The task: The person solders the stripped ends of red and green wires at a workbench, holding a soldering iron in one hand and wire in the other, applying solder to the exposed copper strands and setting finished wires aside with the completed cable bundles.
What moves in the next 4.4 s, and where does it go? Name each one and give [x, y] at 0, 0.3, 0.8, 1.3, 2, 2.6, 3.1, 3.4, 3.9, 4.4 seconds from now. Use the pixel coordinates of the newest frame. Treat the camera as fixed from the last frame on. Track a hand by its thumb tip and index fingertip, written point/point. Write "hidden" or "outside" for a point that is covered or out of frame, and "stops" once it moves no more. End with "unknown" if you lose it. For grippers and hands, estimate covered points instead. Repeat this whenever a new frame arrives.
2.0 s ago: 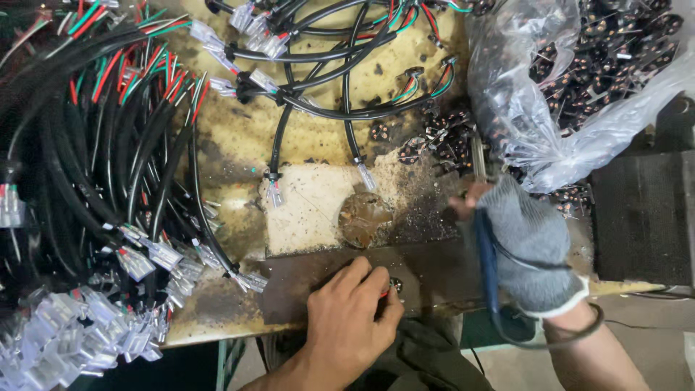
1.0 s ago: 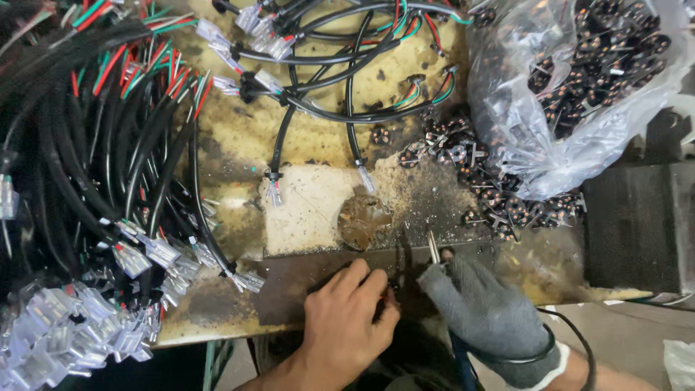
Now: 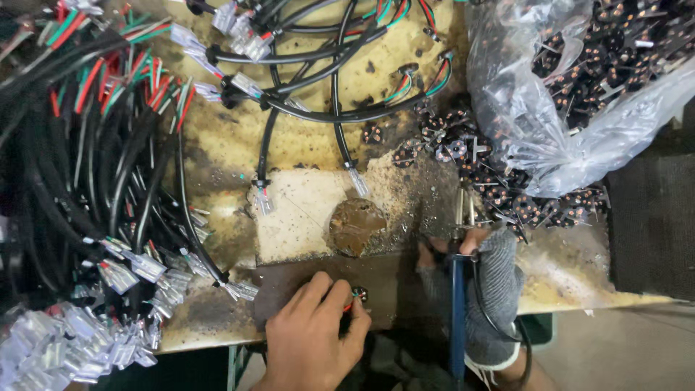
blue-handled soldering iron: [457, 277] [459, 284] [453, 306] [460, 286] [503, 282] [473, 291] [457, 293] [460, 295] [469, 302] [466, 325]
black cable with clear connectors: [343, 308] [378, 303] [382, 292] [338, 108] [352, 102] stops
black cable with clear connectors: hidden hidden hidden hidden [410, 320] [374, 311] [360, 303] [354, 324] [317, 286] [353, 322]
left hand: [359, 305]/[345, 300] [388, 295]/[373, 293] [394, 294]/[376, 284] [239, 189]/[236, 112] [373, 331]/[369, 299] [402, 308]/[396, 298] [378, 292]/[372, 281] [389, 316]/[383, 300] [345, 262]/[338, 254] [388, 309]/[382, 299]
right hand: [445, 266]/[449, 266] [445, 272]/[460, 267] [415, 279]/[445, 272] [414, 275]/[453, 260] [464, 275]/[490, 261] [425, 284]/[463, 267] [415, 290]/[454, 271] [416, 287]/[460, 269] [467, 274]/[448, 270] [440, 318]/[461, 293]

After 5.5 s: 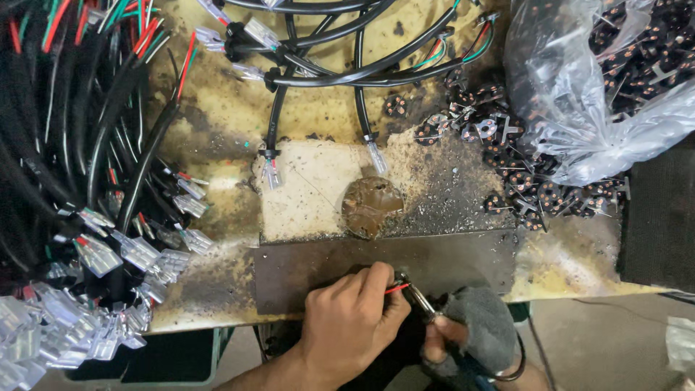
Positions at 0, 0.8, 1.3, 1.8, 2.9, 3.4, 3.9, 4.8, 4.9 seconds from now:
blue-handled soldering iron: [451, 337] [470, 343] [488, 358] [481, 357] [445, 286] [455, 285] [440, 289] [433, 299] [433, 304]
black cable with clear connectors: [364, 304] [362, 304] [361, 307] [362, 305] [351, 291] [357, 302] [320, 269] [346, 298] [350, 300]
small black contact disc: [402, 278] [402, 278] [402, 278] [402, 278] hidden hidden [378, 265] [388, 274] [389, 275]
left hand: [401, 293]/[385, 287] [402, 292]/[386, 286] [401, 295]/[386, 287] [400, 294]/[387, 286] [391, 286]/[378, 274] [391, 293]/[387, 281] [356, 243]/[342, 254] [384, 288]/[371, 287] [385, 287]/[371, 285]
right hand: [439, 322]/[441, 319] [450, 325]/[455, 315] [464, 321]/[470, 340] [460, 317]/[463, 322] [397, 276]/[436, 261] [406, 270]/[445, 259] [394, 280]/[437, 267] [418, 281]/[417, 274] [416, 289]/[428, 266]

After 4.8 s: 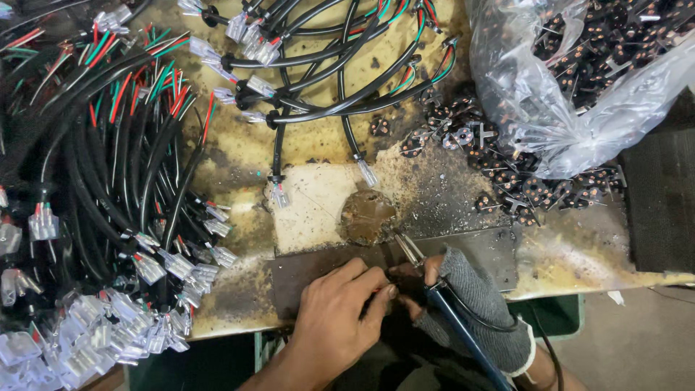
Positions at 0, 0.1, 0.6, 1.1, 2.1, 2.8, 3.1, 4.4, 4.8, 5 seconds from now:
blue-handled soldering iron: [443, 302] [443, 307] [474, 343] [482, 350] [487, 356] [476, 354] [482, 344] [509, 255] [455, 305] [485, 279]
black cable with clear connectors: [358, 304] [361, 305] [369, 307] [372, 307] [373, 310] [375, 309] [374, 309] [386, 295] stops
small black contact disc: [390, 278] [392, 279] [400, 284] [404, 282] [405, 285] [406, 284] [406, 284] [411, 276] stops
small black contact disc: hidden hidden hidden hidden hidden hidden hidden [457, 188] [432, 207] [432, 207]
right hand: [427, 285]/[427, 279] [424, 292]/[436, 270] [446, 323]/[448, 323] [452, 317]/[459, 329] [462, 313]/[469, 332] [459, 320]/[467, 329] [455, 327]/[462, 314] [493, 235]/[498, 215] [455, 278]/[450, 266] [463, 252]/[469, 241]

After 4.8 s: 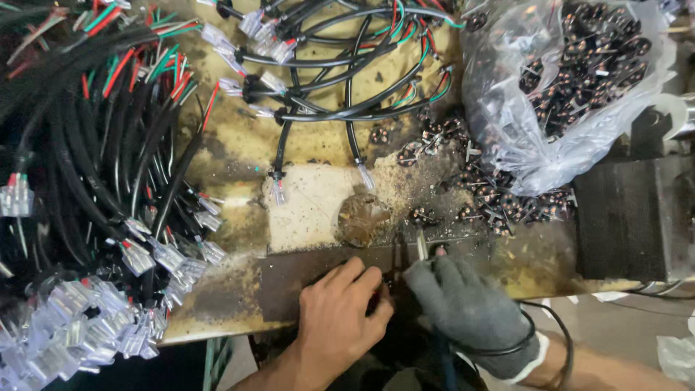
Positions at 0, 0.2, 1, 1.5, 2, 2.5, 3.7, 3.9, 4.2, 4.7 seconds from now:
blue-handled soldering iron: [434, 310] [461, 285] [436, 294] [431, 283] [431, 285] [443, 288] [456, 292] [460, 299] [455, 295] [453, 296]
black cable with clear connectors: [367, 304] [366, 304] [364, 294] [341, 114] [361, 114] stops
black cable with clear connectors: hidden hidden hidden hidden [156, 163] [154, 210] [358, 314] [359, 304] [362, 318] [322, 269]
black cable with clear connectors: hidden hidden hidden hidden hidden [196, 178] [246, 156] stops
small black contact disc: [388, 285] [386, 286] [383, 277] [448, 67] stops
left hand: [386, 295]/[371, 292] [387, 292]/[371, 291] [387, 290]/[372, 287] [298, 188]/[315, 131] [175, 187]/[167, 172] [138, 197]/[146, 166] [393, 301]/[386, 300] [391, 290]/[384, 290] [394, 300]/[389, 291] [353, 245]/[339, 252]
right hand: [435, 284]/[430, 273] [443, 260]/[447, 251] [417, 272]/[435, 269] [398, 274]/[431, 259] [392, 276]/[429, 257] [413, 281]/[435, 265] [413, 288]/[451, 270] [415, 293]/[438, 279] [414, 287]/[447, 274] [422, 287]/[433, 276]

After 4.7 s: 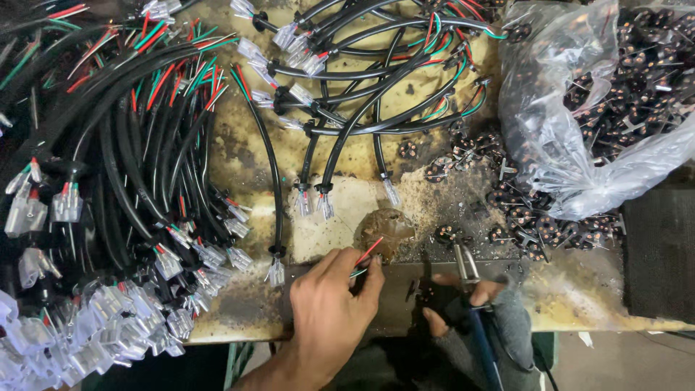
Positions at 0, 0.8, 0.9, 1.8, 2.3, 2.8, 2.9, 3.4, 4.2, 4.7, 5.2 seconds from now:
blue-handled soldering iron: [478, 320] [461, 380] [468, 374] [481, 360] [480, 370] [489, 370] [469, 376] [477, 367] [470, 324] [469, 319] [465, 318]
black cable with clear connectors: [342, 285] [373, 331] [373, 330] [378, 322] [376, 325] [379, 325] [379, 325] [377, 324] [380, 324] [375, 333] [342, 297]
small black contact disc: [421, 290] [421, 290] [421, 290] hidden hidden hidden hidden hidden hidden hidden [386, 276]
left hand: [374, 262]/[360, 268] [409, 316]/[398, 315] [410, 317]/[399, 314] [413, 309]/[398, 311] [413, 311]/[398, 311] [414, 311]/[395, 313] [415, 311]/[396, 314] [412, 313]/[397, 314] [412, 308]/[410, 297] [408, 320]/[406, 312] [373, 273]/[362, 281]
right hand: [445, 308]/[457, 296] [443, 353]/[448, 366] [447, 352]/[454, 353] [461, 349]/[461, 357] [465, 359]/[468, 356] [460, 350]/[466, 371] [465, 359]/[468, 355] [455, 354]/[475, 331] [442, 302]/[468, 302] [427, 311]/[464, 294] [419, 306]/[460, 300]

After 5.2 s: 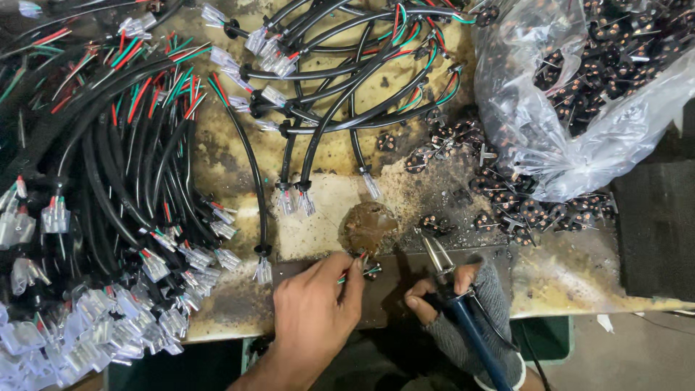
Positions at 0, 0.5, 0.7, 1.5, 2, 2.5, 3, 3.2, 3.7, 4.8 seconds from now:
blue-handled soldering iron: [458, 306] [445, 311] [443, 314] [449, 324] [459, 356] [471, 364] [493, 354] [484, 358] [478, 355] [489, 362]
black cable with clear connectors: [331, 291] [357, 319] [363, 327] [367, 312] [371, 312] stops
small black contact disc: [370, 268] [396, 295] [396, 295] [398, 293] stops
left hand: [361, 266]/[351, 275] [382, 296]/[376, 299] [390, 304]/[391, 298] [393, 300]/[381, 298] [399, 301]/[387, 304] [402, 301]/[388, 304] stops
right hand: [413, 297]/[453, 288] [402, 309]/[437, 291] [456, 284]/[442, 291] [432, 311]/[446, 284] [441, 343]/[445, 355] [457, 337]/[466, 354] [474, 336]/[481, 319] [463, 338]/[470, 338] [448, 342]/[457, 324] [467, 337]/[470, 325]

